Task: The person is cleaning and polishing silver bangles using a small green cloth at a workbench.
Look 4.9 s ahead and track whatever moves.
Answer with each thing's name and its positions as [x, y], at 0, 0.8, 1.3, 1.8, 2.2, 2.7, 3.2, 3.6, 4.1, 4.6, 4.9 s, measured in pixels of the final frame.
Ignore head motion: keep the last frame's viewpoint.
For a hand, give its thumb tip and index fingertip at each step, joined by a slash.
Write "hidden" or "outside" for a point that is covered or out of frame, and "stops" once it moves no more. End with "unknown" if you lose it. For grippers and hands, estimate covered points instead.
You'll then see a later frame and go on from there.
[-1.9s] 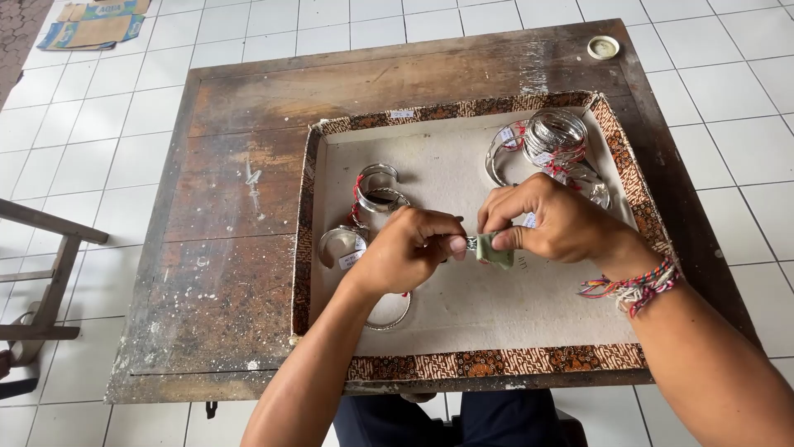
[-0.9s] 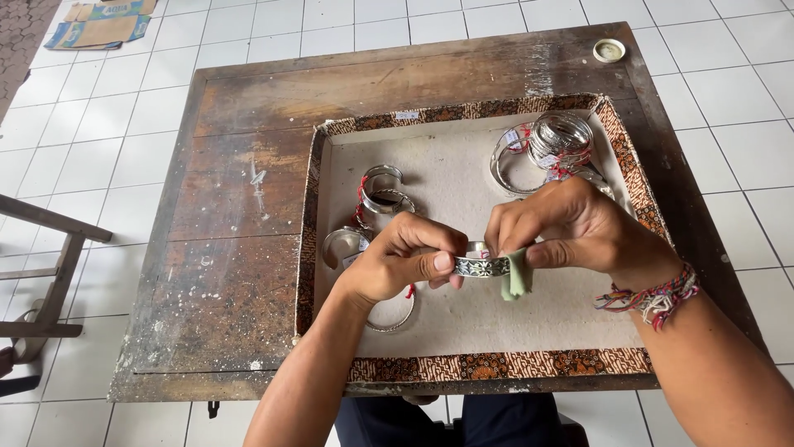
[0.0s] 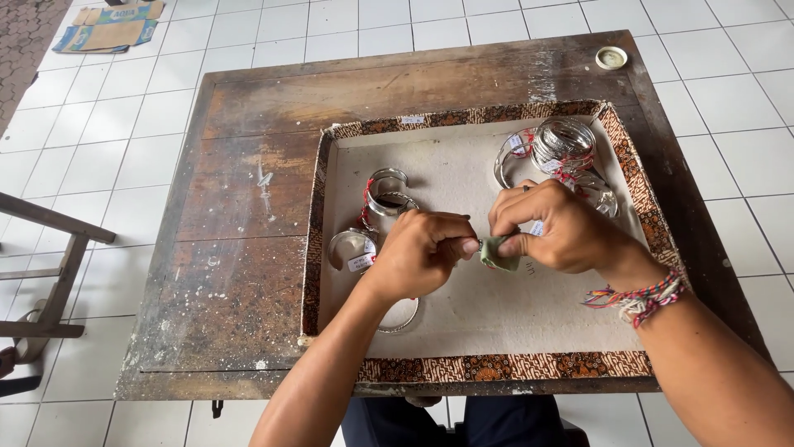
engraved silver cuff bangle: [480, 247] [480, 265] [488, 262] [488, 255] [485, 245] [479, 268] [486, 271] [489, 259] [484, 249] [474, 233] [484, 251]
small green polishing cloth: [499, 255] [523, 275] [518, 280] [515, 264] [494, 254] [512, 280] [522, 283] [519, 277] [500, 259] [507, 251] [510, 272]
left hand: [479, 241]/[467, 259] [451, 257]/[447, 277] [461, 255]/[456, 275] [475, 248]/[464, 266] [482, 239]/[464, 257] [462, 262]/[456, 282] [456, 268]/[459, 282] [459, 253]/[460, 268] [476, 244]/[469, 256] [448, 223]/[469, 239] [461, 248]/[459, 266]
right hand: [490, 251]/[500, 256] [526, 271]/[501, 267] [517, 273]/[514, 273] [508, 262]/[508, 266] [483, 247]/[491, 250] [514, 267]/[500, 280] [524, 265]/[509, 273] [529, 274]/[509, 271] [490, 256]/[495, 259] [504, 240]/[502, 256] [503, 262]/[507, 274]

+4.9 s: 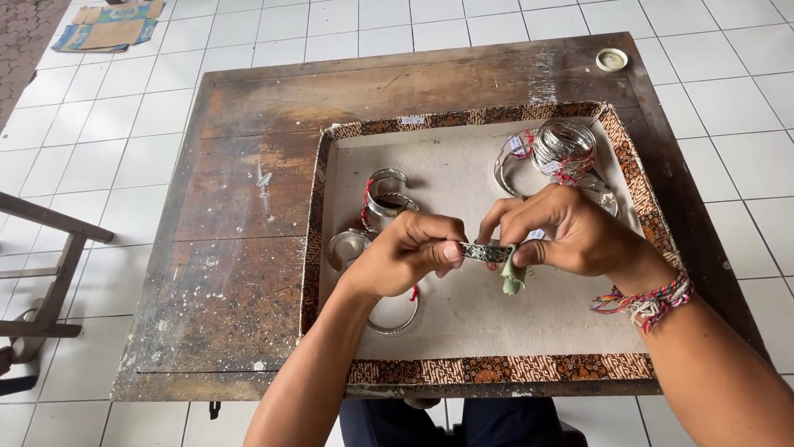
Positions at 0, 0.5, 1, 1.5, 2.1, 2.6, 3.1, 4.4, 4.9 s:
engraved silver cuff bangle: [485, 252] [480, 238] [486, 271] [486, 256] [486, 274] [477, 209] [491, 231] [482, 202] [485, 205]
small green polishing cloth: [511, 273] [493, 254] [527, 280] [511, 267] [532, 280] [495, 210] [473, 207] [507, 159] [475, 181]
left hand: [461, 249]/[460, 267] [474, 240]/[470, 260] [457, 274]/[468, 291] [475, 259]/[469, 277] [452, 281]/[471, 297] [469, 223]/[499, 242] [493, 256]/[502, 275] [486, 238]/[496, 250] [491, 231]/[511, 244]
right hand: [504, 264]/[508, 275] [473, 244]/[489, 256] [527, 266]/[520, 274] [494, 262]/[509, 271] [537, 269]/[518, 282] [497, 199]/[481, 189] [495, 205]/[477, 194] [525, 152]/[536, 142] [512, 172]/[506, 170]

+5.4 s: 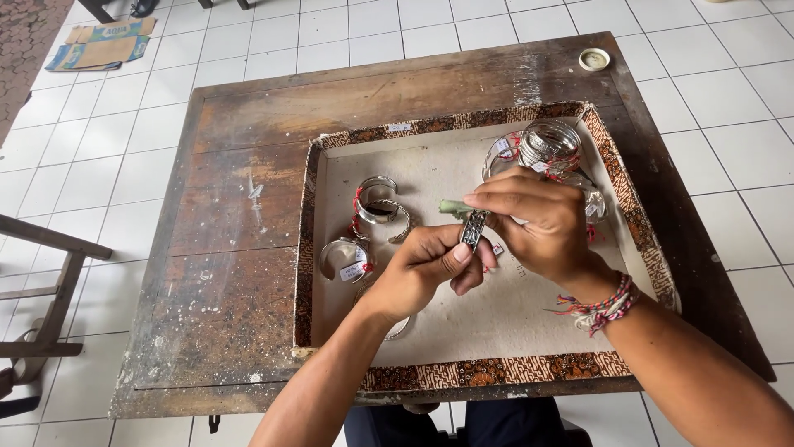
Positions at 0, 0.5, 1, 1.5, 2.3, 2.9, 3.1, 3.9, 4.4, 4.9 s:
engraved silver cuff bangle: [473, 227] [499, 227] [479, 218] [456, 203] [465, 222] [467, 228] [477, 228] [475, 215] [476, 219] [477, 223]
small green polishing cloth: [458, 207] [463, 201] [459, 199] [479, 170] [458, 198] [453, 205] [462, 200] [465, 187] [437, 211] [462, 195]
left hand: [472, 246]/[489, 268] [498, 264]/[490, 278] [479, 256]/[473, 278] [454, 230]/[468, 248] [456, 236]/[473, 259] [470, 241]/[485, 264] [480, 252]/[483, 275] [468, 240]/[481, 264] [459, 226]/[468, 259] [476, 244]/[486, 267]
right hand: [471, 211]/[467, 207] [471, 201]/[474, 198] [474, 195]/[468, 184] [501, 173]/[475, 143] [473, 207]/[469, 196] [468, 203]/[462, 198] [482, 195]/[470, 193] [494, 192]/[476, 191] [449, 227]/[448, 215] [479, 190]/[469, 188]

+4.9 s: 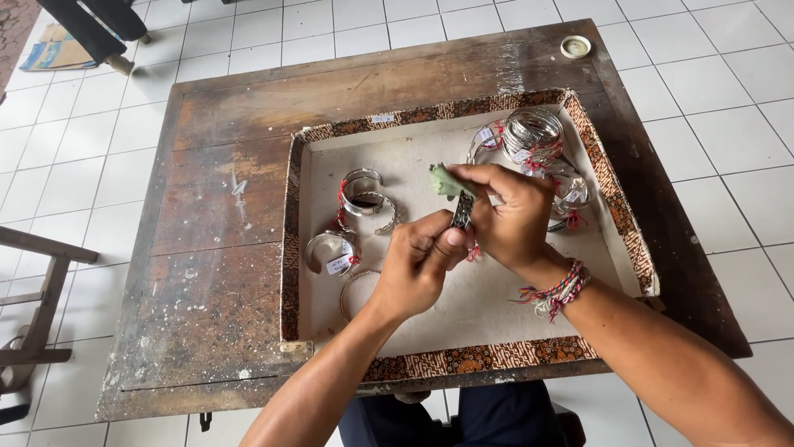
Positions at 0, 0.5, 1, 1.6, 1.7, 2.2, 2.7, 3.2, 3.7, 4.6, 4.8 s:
engraved silver cuff bangle: [463, 209] [456, 204] [428, 213] [459, 241] [457, 230] [454, 235] [446, 217] [471, 244] [459, 228] [448, 230] [449, 222]
small green polishing cloth: [447, 181] [449, 181] [471, 230] [472, 255] [463, 252] [475, 248] [463, 237] [490, 265] [493, 243] [487, 245] [476, 220]
left hand: [462, 230]/[472, 253] [446, 227]/[458, 253] [392, 206]/[407, 236] [448, 242]/[457, 249] [441, 242]/[452, 246] [431, 233]/[434, 261] [438, 208]/[435, 187] [429, 235]/[427, 273] [446, 237]/[440, 266] [424, 224]/[446, 254] [437, 228]/[441, 262]
right hand: [464, 176]/[454, 174] [462, 182]/[449, 181] [499, 225]/[453, 223] [460, 249]/[472, 257] [454, 243]/[465, 249] [471, 237]/[468, 245] [458, 225]/[458, 239] [493, 260]/[486, 268] [480, 234]/[480, 242] [487, 239]/[483, 247] [466, 214]/[465, 224]

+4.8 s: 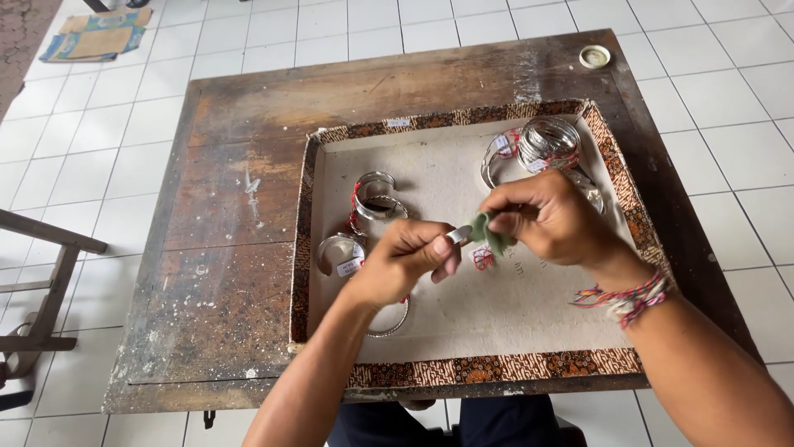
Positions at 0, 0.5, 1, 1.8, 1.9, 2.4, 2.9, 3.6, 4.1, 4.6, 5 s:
engraved silver cuff bangle: [464, 233] [474, 211] [472, 214] [482, 225] [487, 223] [471, 215] [462, 208] [477, 216] [482, 220] [473, 214] [473, 213]
small green polishing cloth: [491, 232] [462, 189] [469, 184] [468, 186] [462, 199] [473, 193] [461, 191] [459, 195] stops
left hand: [452, 239]/[454, 273] [471, 229]/[475, 256] [468, 228]/[479, 263] [475, 240]/[479, 267] [484, 241]/[482, 267] [467, 226]/[485, 231] [456, 219]/[472, 231] [472, 229]/[481, 252] [477, 233]/[483, 247] [465, 228]/[478, 244] [465, 226]/[474, 245]
right hand: [482, 226]/[480, 235] [463, 186]/[467, 200] [468, 178]/[472, 191] [463, 181]/[477, 207] [459, 196]/[472, 220] [474, 185]/[479, 194] [480, 201]/[460, 173] [475, 189]/[479, 206] [476, 193]/[478, 209] [477, 182]/[482, 200] [474, 190]/[480, 212]

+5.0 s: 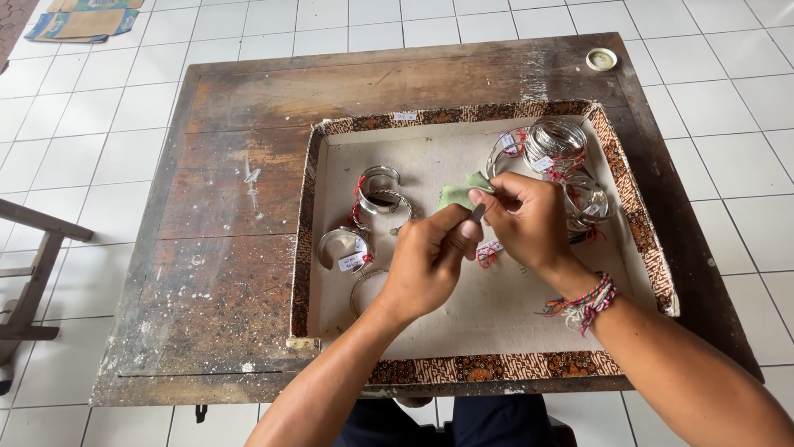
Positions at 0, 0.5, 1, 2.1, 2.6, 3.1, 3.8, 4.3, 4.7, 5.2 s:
engraved silver cuff bangle: [479, 210] [486, 220] [487, 215] [486, 213] [491, 221] [481, 214] [484, 214] [484, 214] [472, 196] [492, 196]
small green polishing cloth: [463, 194] [463, 195] [469, 192] [467, 194] [466, 192] [471, 187] [475, 185] [475, 186] [468, 186] [485, 168]
left hand: [472, 223]/[480, 242] [484, 232]/[486, 253] [488, 228]/[493, 250] [483, 223]/[492, 245] [492, 232]/[491, 251] [484, 229]/[491, 250] [483, 225]/[487, 252] [483, 223]/[493, 254] [477, 209]/[483, 223] [485, 205]/[496, 231]
right hand: [480, 187]/[485, 210] [483, 184]/[490, 218] [479, 183]/[492, 180] [481, 185]/[490, 192] [481, 184]/[489, 197] [480, 181]/[492, 185] [486, 177]/[495, 186] [486, 177]/[490, 184] [481, 180]/[476, 169] [493, 166]/[500, 167]

